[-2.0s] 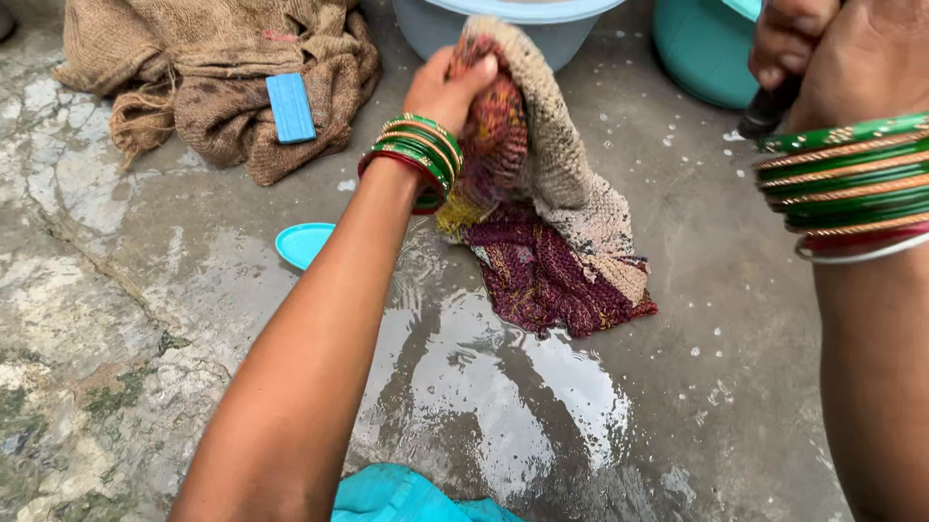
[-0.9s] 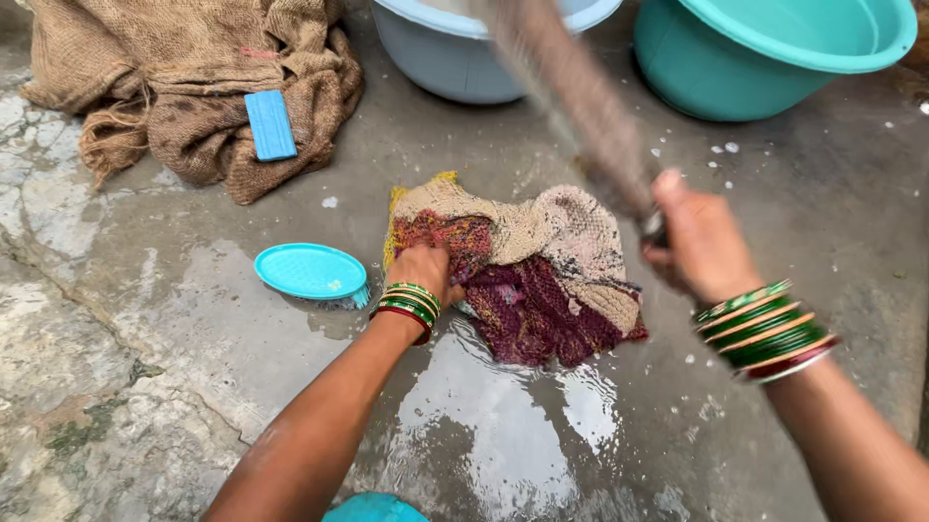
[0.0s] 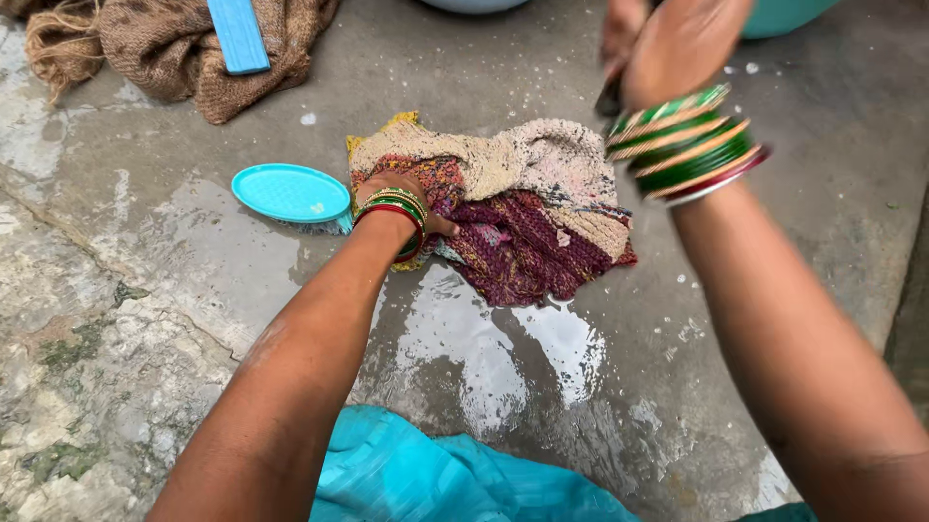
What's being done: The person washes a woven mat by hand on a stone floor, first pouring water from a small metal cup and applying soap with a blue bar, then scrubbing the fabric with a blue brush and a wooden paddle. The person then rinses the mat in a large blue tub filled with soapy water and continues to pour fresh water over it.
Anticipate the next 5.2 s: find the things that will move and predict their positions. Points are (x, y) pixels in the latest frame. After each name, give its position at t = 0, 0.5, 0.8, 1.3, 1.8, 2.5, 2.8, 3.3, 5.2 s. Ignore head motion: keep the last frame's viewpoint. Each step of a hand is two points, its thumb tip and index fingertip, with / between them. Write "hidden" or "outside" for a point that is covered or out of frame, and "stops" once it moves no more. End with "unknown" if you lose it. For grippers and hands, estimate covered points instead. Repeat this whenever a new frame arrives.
multicoloured woven mat: (493, 207) (500, 186) (500, 215) (507, 153) (519, 174) (550, 152) (482, 202) (489, 186) (491, 177)
wooden washing paddle: (617, 84) (531, 150) (497, 176) outside (846, 75) (561, 165) (508, 182) (766, 25) (637, 41)
left hand: (455, 232)/(402, 195) (451, 205)/(408, 183) (443, 214)/(408, 193) (410, 146)/(392, 136) (483, 196)/(434, 139) (519, 119)/(520, 101) (409, 219)/(375, 178) (455, 244)/(454, 150) (467, 216)/(455, 154)
right hand: (617, 61)/(595, 95) (668, 108)/(634, 129) (576, 231)/(578, 257) (653, 70)/(621, 108) outside outside (593, 224)/(587, 255) (646, 126)/(622, 164) (625, 187)/(651, 151)

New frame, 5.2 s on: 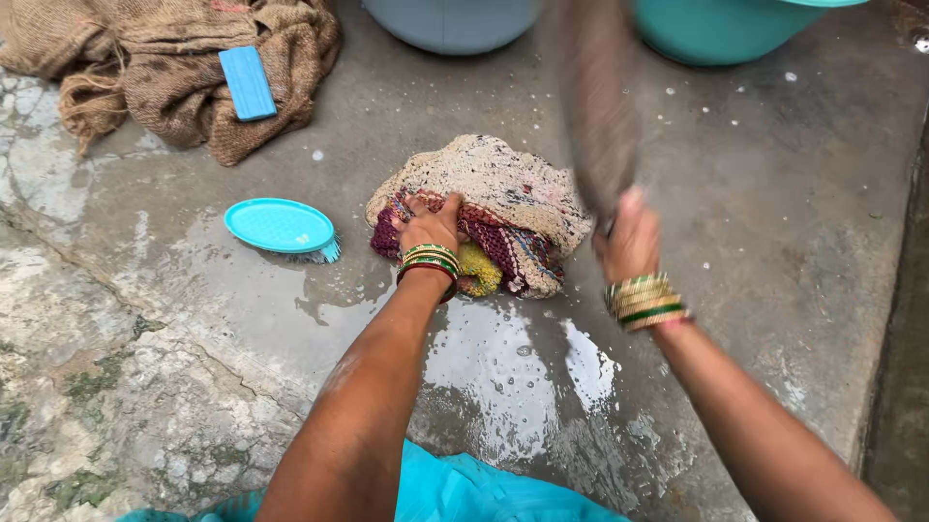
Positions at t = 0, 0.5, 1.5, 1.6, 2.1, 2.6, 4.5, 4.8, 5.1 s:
multicoloured woven mat: (482, 212) (481, 211) (475, 205) (479, 206) (482, 219) (485, 224) (471, 235) (471, 215) (463, 237)
wooden washing paddle: (595, 87) (714, 78) (503, 153) (567, 52) (475, 175) (466, 116) (487, 177) outside (488, 161)
left hand: (463, 249)/(449, 193) (432, 214)/(440, 201) (415, 224)/(370, 177) (440, 230)/(387, 167) (437, 253)/(399, 202) (427, 238)/(400, 205) (401, 243)/(384, 236) (461, 257)/(421, 214) (461, 268)/(412, 239)
right hand: (598, 212)/(622, 179) (788, 17)/(733, 64) (566, 218)/(565, 270) (629, 126)/(598, 186) (547, 235)/(550, 276) (533, 230)/(562, 246) (582, 222)/(575, 240) (646, 33)/(623, 107) (580, 210)/(577, 239)

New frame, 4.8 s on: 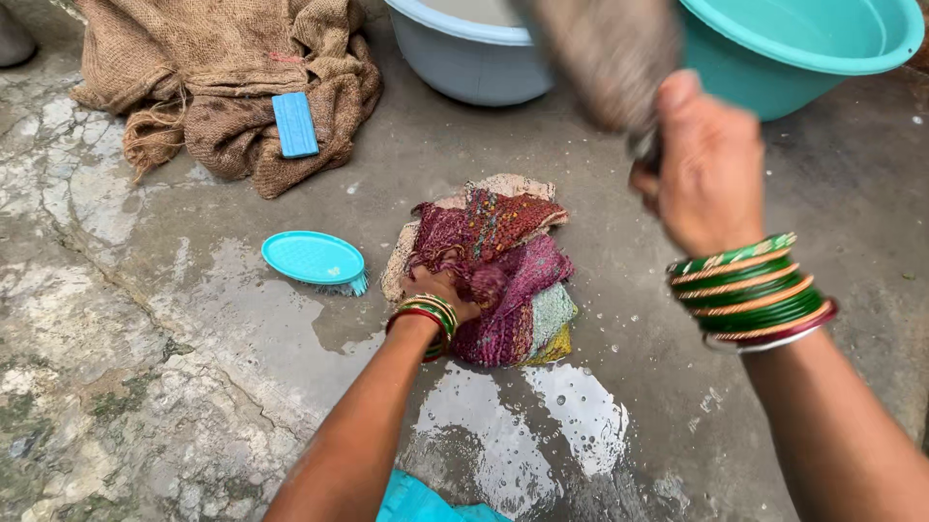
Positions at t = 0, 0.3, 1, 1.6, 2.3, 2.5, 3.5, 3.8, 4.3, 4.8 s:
multicoloured woven mat: (491, 268) (481, 289) (495, 283) (490, 280) (479, 290) (482, 282) (491, 263) (551, 150) (478, 275) (478, 289)
wooden washing paddle: (602, 51) (511, 220) (546, 247) (522, 239) (495, 215) (690, 99) (553, 233) (822, 17) (478, 157) (506, 233)
left hand: (479, 309)/(442, 265) (478, 320)/(431, 288) (466, 279)/(453, 264) (454, 336)/(460, 270) (480, 307)/(426, 263) (474, 315)/(416, 267) (484, 274)/(454, 236) (510, 142)/(494, 86) (475, 283)/(439, 210) (452, 260)/(417, 246)
right hand: (668, 121)/(645, 182) (600, 272)/(596, 299) (602, 290)/(601, 309) (608, 264)/(595, 307) (577, 270)/(576, 320) (717, 105)/(684, 165) (603, 283)/(594, 320) (872, 21)/(767, 101) (572, 243)/(565, 286) (554, 275)/(554, 296)

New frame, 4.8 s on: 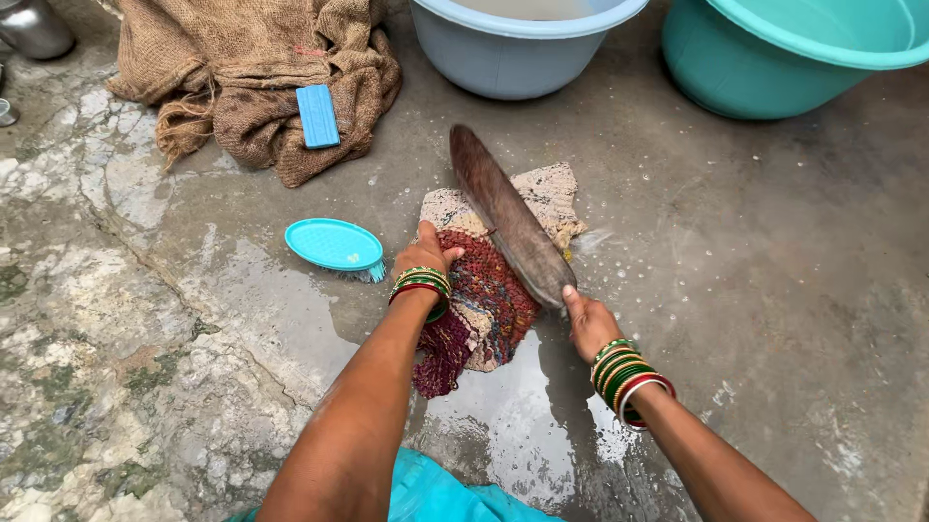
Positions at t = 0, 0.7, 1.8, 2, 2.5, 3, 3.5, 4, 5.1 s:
multicoloured woven mat: (486, 278) (467, 268) (516, 257) (505, 255) (490, 249) (507, 257) stops
wooden washing paddle: (514, 222) (519, 173) (854, 32) (527, 210) (548, 131) (351, 118) (334, 199) (307, 187) (307, 187)
blue soap bar: (318, 116) (318, 116) (318, 116) (318, 116) (318, 116) (318, 116) (307, 93) (339, 99) (492, 118)
left hand: (459, 249)/(423, 235) (421, 237)/(397, 252) (481, 245)/(457, 199) (458, 284)/(421, 217) (452, 277)/(465, 223) (348, 246)/(348, 259) (354, 131)/(323, 93) (357, 123)/(319, 83) (499, 244)/(488, 188)
right hand: (564, 264)/(564, 285) (588, 241)/(583, 291) (730, 157)/(685, 173) (584, 276)/(580, 311) (603, 232)/(597, 249) (444, 160)/(466, 181) (343, 211)/(353, 185) (352, 243)/(349, 214) (493, 139)/(493, 99)

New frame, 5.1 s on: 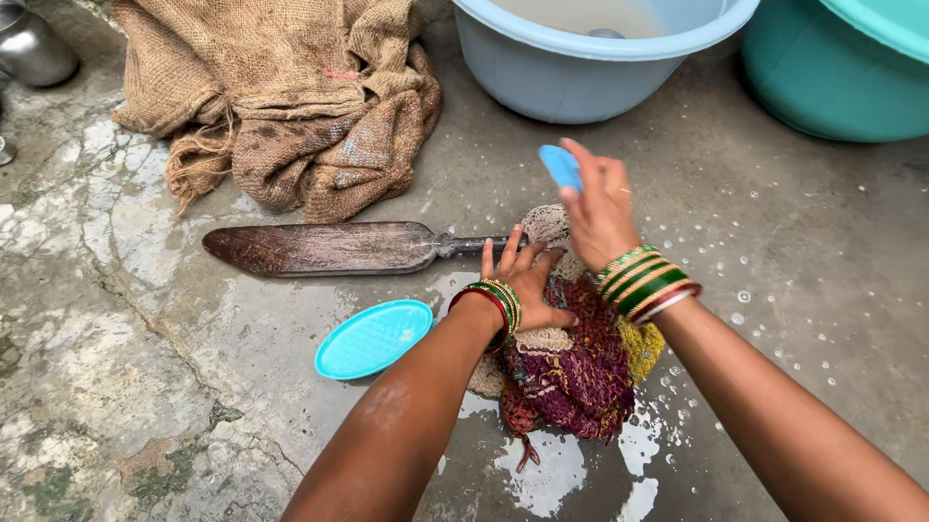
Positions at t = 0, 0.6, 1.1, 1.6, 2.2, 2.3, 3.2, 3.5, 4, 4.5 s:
blue soap bar: (562, 168) (403, 203) stops
small steel cup: hidden hidden hidden (589, 37) hidden hidden hidden (698, 170) (727, 268) (747, 267)
left hand: (573, 326)/(553, 249) (558, 287)/(543, 259) (553, 285)/(540, 257) (546, 284)/(535, 262) (547, 284)/(538, 261) (544, 284)/(536, 259) (574, 271)/(552, 240) (629, 282)/(596, 246) (611, 330)/(603, 263) (590, 331)/(552, 252)
right hand: (566, 198)/(568, 151) (547, 20)/(553, 12) (585, 70)/(578, 88) (585, 101)/(565, 65) (566, 95)/(585, 70) (553, 94)/(562, 60) unknown

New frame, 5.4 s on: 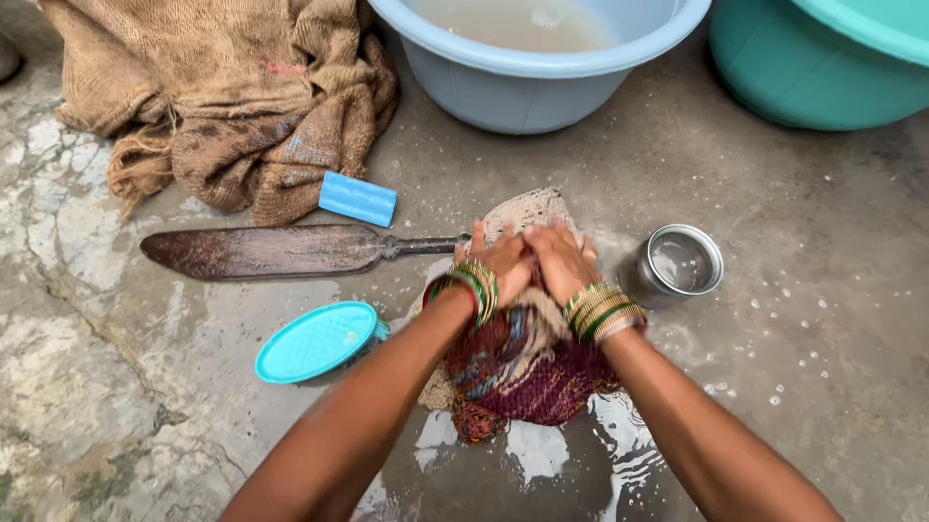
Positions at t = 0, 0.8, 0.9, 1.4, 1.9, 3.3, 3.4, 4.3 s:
multicoloured woven mat: (515, 326) (510, 345) (510, 345) (510, 345) (510, 345) (504, 350) (503, 335) (502, 359)
blue soap bar: (357, 199) (357, 199) (357, 199) (371, 202) (325, 169) (215, 130) stops
turquoise oval scrub brush: (318, 342) (318, 342) (318, 342) (318, 342) (318, 342) (541, 229) (565, 303) (584, 310)
small steel cup: (674, 265) (674, 265) (655, 255) (695, 249) stops
left hand: (532, 268)/(528, 243) (459, 286)/(467, 255) (409, 248)/(426, 215) (351, 230)/(372, 179) (323, 178)/(324, 158) (521, 355)/(494, 276) (528, 350)/(504, 261) (532, 373)/(516, 276)
right hand: (531, 237)/(525, 239) (603, 284)/(621, 224) (619, 270)/(632, 225) (545, 217)/(559, 186) (406, 234)/(408, 222) (516, 242)/(549, 198) (535, 287)/(564, 228) (563, 305)/(602, 262)

